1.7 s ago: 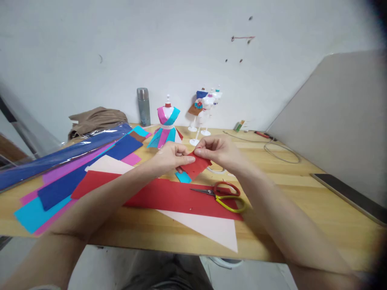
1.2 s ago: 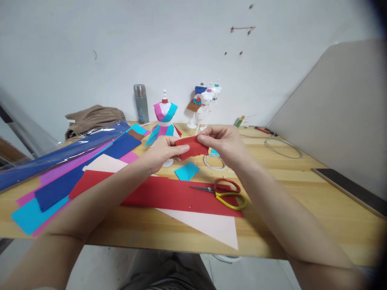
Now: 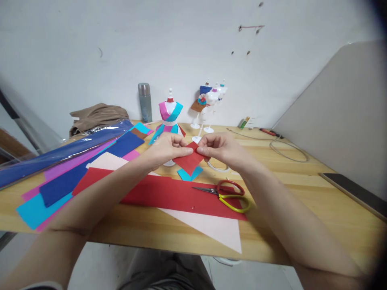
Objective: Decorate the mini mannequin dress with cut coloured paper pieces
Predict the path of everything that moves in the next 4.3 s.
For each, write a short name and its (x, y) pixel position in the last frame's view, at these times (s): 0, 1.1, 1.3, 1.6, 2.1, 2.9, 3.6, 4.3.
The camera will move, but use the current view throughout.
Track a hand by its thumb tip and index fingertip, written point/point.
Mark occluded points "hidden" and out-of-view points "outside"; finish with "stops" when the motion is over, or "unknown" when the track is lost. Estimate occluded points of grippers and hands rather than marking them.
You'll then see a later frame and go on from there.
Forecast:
small red paper piece: (190, 159) (194, 155) (197, 158) (194, 157) (197, 157) (201, 155) (201, 158) (201, 159)
scissors with red and yellow handles: (222, 194) (220, 192) (222, 192) (224, 193) (229, 189) (240, 181) stops
left hand: (195, 151)/(186, 154) (193, 156)/(186, 156) (194, 161)/(190, 160) (193, 159)/(187, 158) (198, 157)/(192, 158) (201, 153)/(189, 160) stops
right hand: (192, 151)/(202, 154) (232, 194)/(215, 190) (231, 195)/(211, 187) (240, 198)/(221, 192) unknown

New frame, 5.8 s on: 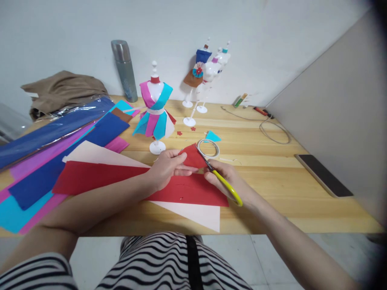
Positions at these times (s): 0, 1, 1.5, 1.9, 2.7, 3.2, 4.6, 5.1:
small red paper piece: (193, 157) (190, 151) (191, 151) (185, 141) (182, 143) (187, 145) (183, 149) (183, 149)
scissors with red and yellow handles: (218, 175) (227, 178) (220, 183) stops
left hand: (191, 154)/(187, 160) (184, 146)/(178, 152) (186, 146)/(180, 152) (191, 143)/(184, 144) (181, 136)/(175, 146) (189, 144)/(181, 159) (189, 157)/(186, 153) (189, 144)/(177, 148)
right hand: (201, 173)/(212, 178) (221, 181)/(218, 174) (210, 163)/(207, 152) (186, 141)/(195, 147) (180, 143)/(192, 148) (186, 147)/(195, 150) (182, 150)/(187, 148) (180, 152)/(189, 149)

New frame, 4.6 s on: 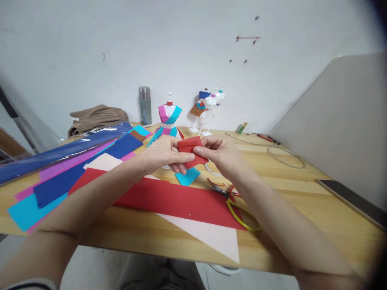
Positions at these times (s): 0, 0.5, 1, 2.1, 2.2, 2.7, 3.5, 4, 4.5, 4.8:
small red paper piece: (192, 151) (192, 151) (191, 151) (193, 152) (193, 151) (194, 151) (190, 157) (190, 161) (190, 166) (196, 183)
left hand: (196, 158)/(194, 157) (197, 147)/(186, 150) (196, 150)/(192, 158) (195, 157)/(189, 159) (198, 160)/(189, 158) (197, 160)/(188, 158) (191, 148)/(186, 159) (194, 154)/(189, 162) (197, 162)/(188, 166) (200, 179)/(191, 182)
right hand: (191, 149)/(195, 151) (189, 150)/(196, 152) (190, 148)/(197, 153) (192, 146)/(190, 149) (192, 145)/(191, 149) (191, 145)/(193, 149) (190, 148)/(193, 148) (196, 142)/(201, 147) (234, 194)/(234, 193) (248, 211)/(235, 194)

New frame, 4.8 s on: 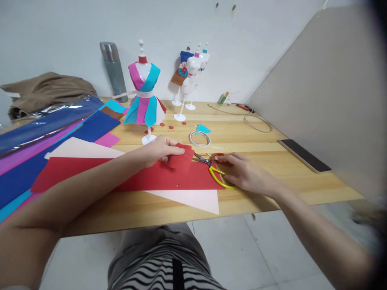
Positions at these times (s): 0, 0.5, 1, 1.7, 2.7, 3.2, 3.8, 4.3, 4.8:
small red paper piece: (181, 158) (183, 164) (185, 165) (186, 166) (182, 186) (190, 196) (186, 210) (185, 209) (188, 207)
scissors with red and yellow handles: (214, 167) (231, 160) (223, 168) (219, 169) (224, 166) (207, 179) stops
left hand: (185, 153)/(176, 157) (186, 158)/(180, 163) (189, 160)/(180, 165) (189, 162)/(183, 168) (191, 182)/(179, 184) (196, 193)/(195, 196) (195, 217)/(179, 210) (194, 213)/(180, 208) (195, 203)/(186, 205)
right hand: (227, 174)/(216, 162) (231, 170)/(223, 156) (219, 178)/(216, 170) (210, 179)/(214, 172) (213, 174)/(221, 171) (205, 168)/(201, 169) (192, 143)/(191, 147) (188, 146)/(187, 151) (233, 145)/(229, 149)

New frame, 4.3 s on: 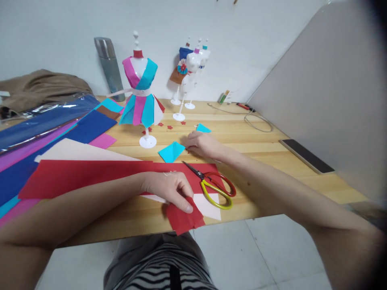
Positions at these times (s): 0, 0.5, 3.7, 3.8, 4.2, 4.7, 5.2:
small red paper piece: (184, 217) (187, 214) (177, 158) (175, 152) (166, 130) (176, 105) (176, 124)
left hand: (194, 221)/(179, 214) (195, 210)/(186, 211) (181, 152)/(174, 160) (181, 147)/(174, 155) (173, 119)/(170, 130) (161, 95)/(170, 127) (174, 118)/(170, 124)
right hand: (188, 147)/(187, 152) (233, 146)/(229, 149) (274, 230)/(265, 245) unknown

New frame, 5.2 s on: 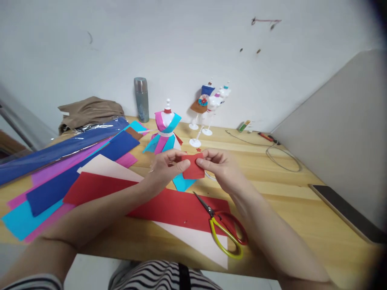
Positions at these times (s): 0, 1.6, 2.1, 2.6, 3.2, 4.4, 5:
small red paper piece: (193, 166) (189, 168) (187, 171) (188, 172) (184, 178) (182, 178) (180, 173)
right hand: (194, 159)/(198, 161) (193, 156)/(192, 157) (190, 160)/(196, 170) unknown

